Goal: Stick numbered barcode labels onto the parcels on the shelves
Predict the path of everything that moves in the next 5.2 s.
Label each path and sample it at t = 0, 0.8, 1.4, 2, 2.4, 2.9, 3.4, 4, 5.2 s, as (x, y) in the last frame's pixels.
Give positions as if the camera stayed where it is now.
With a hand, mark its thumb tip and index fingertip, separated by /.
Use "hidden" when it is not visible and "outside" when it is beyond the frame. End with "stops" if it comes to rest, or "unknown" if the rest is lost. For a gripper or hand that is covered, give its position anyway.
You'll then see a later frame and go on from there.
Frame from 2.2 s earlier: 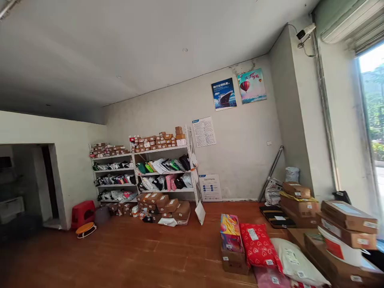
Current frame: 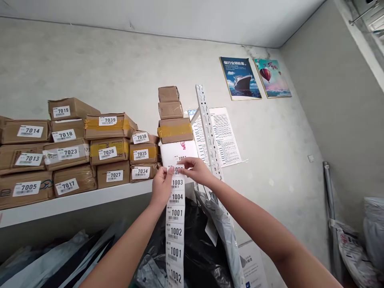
long strip of barcode labels: (175, 224) (173, 207) (170, 196) (169, 184) (170, 184) (175, 184) (174, 181) (155, 185) outside
barcode label 1002: (177, 170) (177, 134) stops
barcode label 1003: (176, 184) (172, 158) (164, 148) (171, 112) (172, 112) (171, 112) (171, 112) (171, 112) hidden
barcode label 1004: (176, 198) (172, 169) (167, 159) (168, 143) (169, 143) (172, 139) (165, 109) (164, 97) hidden
barcode label 1001: (175, 214) (172, 183) (167, 171) (168, 154) (169, 155) (172, 150) (171, 137) (154, 155) outside
barcode label 1002: (175, 233) (172, 196) (170, 179) (168, 165) (169, 166) (173, 160) (172, 148) (155, 167) hidden
barcode label 1001: (175, 253) (173, 210) (170, 191) (168, 177) (169, 177) (174, 171) (173, 160) (155, 180) hidden
barcode label 1002: (175, 277) (174, 224) (171, 205) (169, 190) (170, 190) (175, 183) (173, 172) (155, 193) hidden
barcode label 1001: hidden hidden hidden (169, 204) (170, 201) (176, 195) (174, 183) (155, 204) hidden
barcode label 1003: hidden hidden hidden hidden (169, 212) (177, 205) (175, 193) hidden hidden
left hand: (173, 168)/(173, 175) (172, 157)/(174, 162) (166, 145)/(166, 147) (167, 145)/(165, 151) (168, 145)/(167, 152) (169, 139)/(171, 139) (171, 142)/(168, 143) (152, 160)/(153, 160) (159, 261)/(153, 257)
right hand: (177, 170)/(177, 165) (175, 135)/(175, 127) (168, 146)/(170, 147) (174, 108)/(175, 109) (175, 112)/(175, 105) (171, 139)/(171, 135) (170, 108)/(168, 107) (165, 97)/(165, 95) outside

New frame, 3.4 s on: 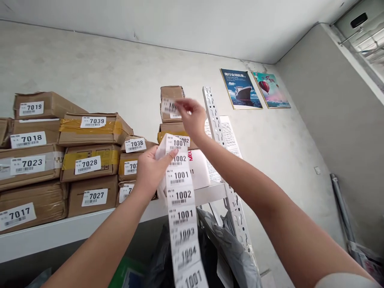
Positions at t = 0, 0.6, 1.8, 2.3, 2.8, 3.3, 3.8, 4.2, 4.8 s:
long strip of barcode labels: (182, 212) (152, 224) outside outside outside outside outside outside outside
barcode label 1004: (170, 106) (168, 95) hidden hidden hidden hidden hidden hidden hidden
barcode label 1001: (178, 144) (153, 170) outside outside outside outside hidden hidden hidden
barcode label 1002: (178, 159) (154, 191) hidden hidden hidden hidden outside outside outside
barcode label 1001: (179, 177) (152, 213) hidden hidden hidden hidden hidden hidden hidden
barcode label 1002: (181, 197) (151, 241) hidden hidden hidden hidden hidden hidden hidden
barcode label 1001: (182, 217) (150, 269) hidden hidden hidden hidden hidden hidden hidden
left hand: (178, 151)/(172, 152) (149, 178)/(150, 178) outside outside outside outside (201, 276)/(216, 263) outside outside
right hand: (176, 105)/(173, 104) (169, 94)/(169, 92) outside outside outside outside outside outside outside

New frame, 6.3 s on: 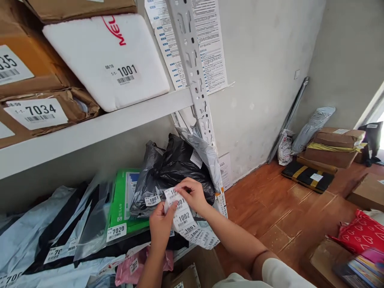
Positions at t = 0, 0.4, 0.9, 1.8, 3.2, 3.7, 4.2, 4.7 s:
long strip of barcode labels: (185, 220) outside outside outside hidden outside outside outside
barcode label 1002: (172, 194) (177, 167) (177, 170) (177, 170) hidden hidden hidden hidden
barcode label 1001: (178, 205) outside outside outside outside hidden hidden hidden
barcode label 1002: (184, 218) outside outside outside hidden outside outside outside
left hand: (177, 205)/(175, 211) outside outside outside unknown
right hand: (179, 185)/(177, 186) (175, 167)/(179, 165) (172, 270)/(166, 255) outside outside outside outside outside

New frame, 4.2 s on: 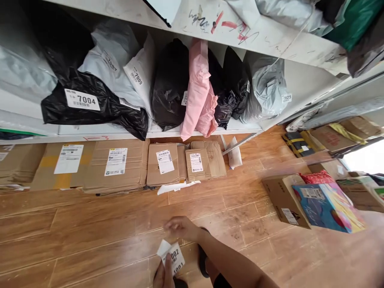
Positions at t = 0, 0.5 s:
long strip of barcode labels: (173, 258) (198, 220)
barcode label 1002: (173, 255) (196, 213)
barcode label 1001: (178, 268) (199, 225)
left hand: (172, 251)/(175, 252) (194, 215)/(194, 214)
right hand: (172, 215)/(170, 212) (202, 210)/(201, 209)

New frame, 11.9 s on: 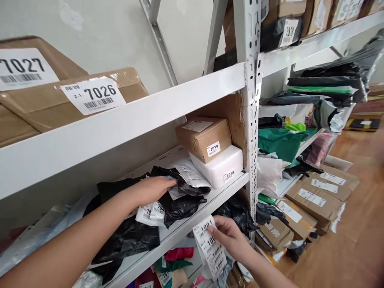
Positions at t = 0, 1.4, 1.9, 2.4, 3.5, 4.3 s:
long strip of barcode labels: (211, 247) (182, 228) (188, 237) (198, 251) (187, 227) (208, 227)
barcode label 1001: (205, 226) (173, 207) (175, 210) hidden hidden hidden
barcode label 1003: (209, 241) (178, 217) (181, 223) (192, 228) (179, 205) (181, 203)
left hand: (168, 190)/(176, 189) (175, 203)/(172, 201) (172, 204)/(170, 202) (167, 199)/(177, 194) (179, 198)/(178, 200) (186, 193)/(186, 199)
right hand: (209, 228)/(203, 231) (176, 203)/(180, 214) (180, 214)/(183, 227) (191, 231)/(191, 227) (182, 202)/(189, 212) (208, 210)/(207, 208)

